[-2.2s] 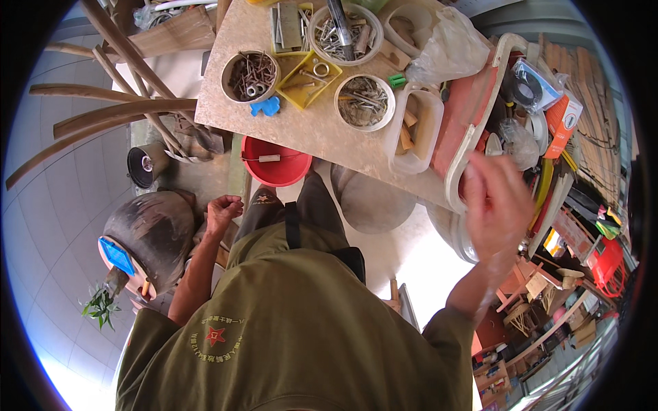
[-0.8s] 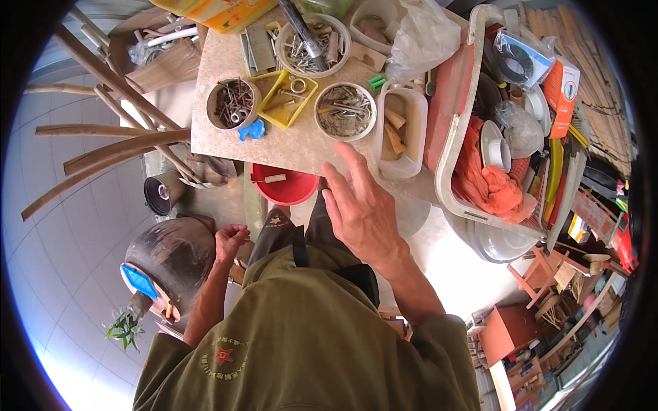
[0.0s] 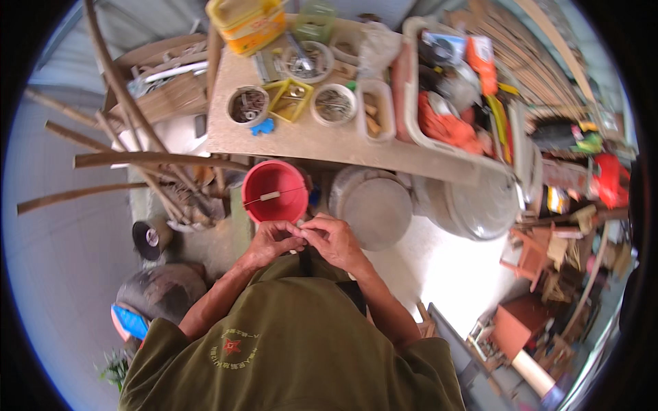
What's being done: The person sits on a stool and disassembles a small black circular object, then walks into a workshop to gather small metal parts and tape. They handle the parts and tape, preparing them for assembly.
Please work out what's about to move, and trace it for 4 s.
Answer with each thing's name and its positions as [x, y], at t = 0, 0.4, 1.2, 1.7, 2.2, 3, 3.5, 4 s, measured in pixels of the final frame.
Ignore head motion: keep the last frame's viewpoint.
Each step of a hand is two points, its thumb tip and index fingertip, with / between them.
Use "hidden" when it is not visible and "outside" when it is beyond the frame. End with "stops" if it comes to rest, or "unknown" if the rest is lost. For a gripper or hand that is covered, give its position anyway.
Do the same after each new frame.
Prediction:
small metal part: [299, 233] [304, 274] [413, 316] [452, 322] [498, 317] [529, 317] [536, 322] hidden
left hand: [299, 240]/[301, 236] [300, 272]/[303, 269] [411, 317]/[412, 313] [452, 324]/[453, 322] [500, 317]/[500, 315] [529, 318]/[530, 317] [535, 321]/[535, 321] [547, 316]/[546, 316]
right hand: [305, 231]/[305, 227] [307, 274]/[308, 270] [417, 317]/[412, 317] [454, 324]/[447, 325] [497, 317]/[494, 316] [529, 318]/[526, 317] [536, 324]/[534, 323] [528, 335]/[526, 335]

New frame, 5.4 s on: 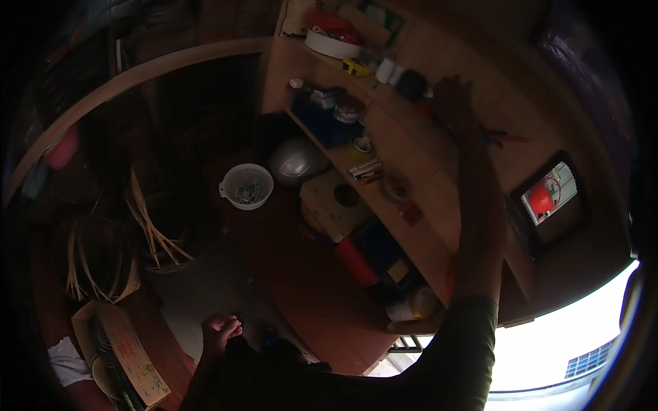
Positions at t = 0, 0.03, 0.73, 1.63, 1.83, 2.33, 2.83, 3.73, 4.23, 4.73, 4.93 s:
white thread seal tape roll: hidden hidden [324, 236] [320, 269] [319, 277] [310, 285] [289, 303] [289, 309] [293, 300] [285, 305] [283, 306]
left hand: [236, 319]/[235, 316] [235, 316]/[234, 314] [273, 227]/[278, 225] [305, 261]/[309, 252] [303, 261]/[308, 254] [299, 256]/[305, 250] [290, 257]/[297, 253] [276, 257]/[281, 252] [278, 272]/[284, 259] stops
right hand: [438, 97]/[445, 87] [434, 99]/[441, 90] [317, 252]/[324, 239] [327, 279]/[318, 268] [337, 281]/[321, 271] [326, 288]/[313, 281] [289, 285]/[292, 279] [295, 285]/[292, 283] [302, 275]/[302, 273] [288, 283]/[290, 278] [283, 284]/[288, 279]

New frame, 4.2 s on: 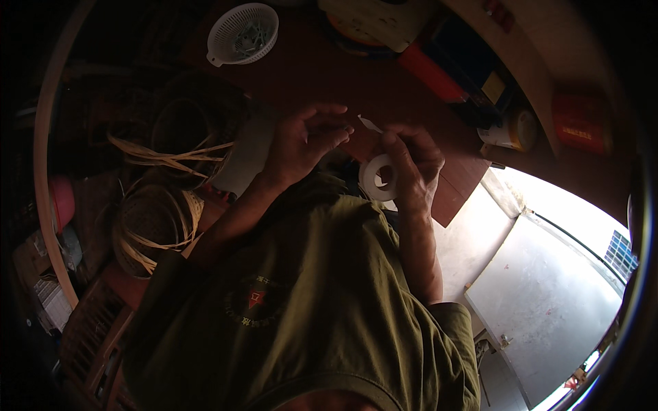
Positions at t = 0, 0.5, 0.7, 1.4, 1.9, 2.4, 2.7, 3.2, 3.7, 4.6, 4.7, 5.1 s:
white thread seal tape roll: [381, 177] [370, 181] [367, 182] [362, 179] [362, 177] [362, 175] [366, 172] [366, 170] [372, 169] [388, 165] [390, 165] [397, 163]
small metal part: [347, 130] hidden hidden hidden hidden hidden [356, 129] [356, 126] [359, 124] [365, 137] stops
left hand: [343, 135]/[344, 109] [343, 137]/[345, 109] [344, 138]/[346, 110] [345, 140]/[348, 107] [345, 136]/[350, 108] [346, 137]/[353, 113] [349, 135]/[356, 121] [348, 129]/[352, 120] [346, 122]/[352, 114] [357, 131]/[363, 114] stops
right hand: [383, 135]/[382, 129] [363, 146]/[363, 137] [356, 150]/[360, 137] [363, 137]/[357, 135] [359, 136]/[356, 135] [359, 136]/[355, 135] [363, 133]/[358, 133] [362, 132]/[358, 131] [368, 134]/[365, 131] [380, 137]/[375, 123] stops

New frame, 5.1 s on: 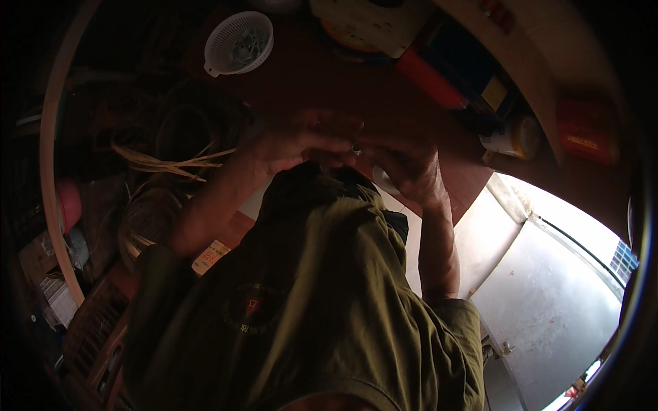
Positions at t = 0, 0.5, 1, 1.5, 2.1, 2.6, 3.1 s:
white thread seal tape roll: [386, 178] [385, 174] [387, 159] [385, 149] [369, 157] [379, 159] [379, 170]
small metal part: [357, 151] [353, 151] [354, 175] [340, 160] [329, 153] [329, 137] [332, 123]
left hand: [347, 143]/[358, 125] [345, 148]/[358, 132] [354, 170]/[364, 151] [339, 160]/[349, 135] [327, 151]/[336, 132] [326, 136]/[331, 121] [328, 122]/[323, 105]
right hand: [364, 156]/[361, 138] [370, 149]/[370, 141] [359, 155]/[362, 141] [366, 155]/[361, 128] [369, 159]/[368, 140] [370, 160]/[377, 148] [363, 168]/[370, 156]

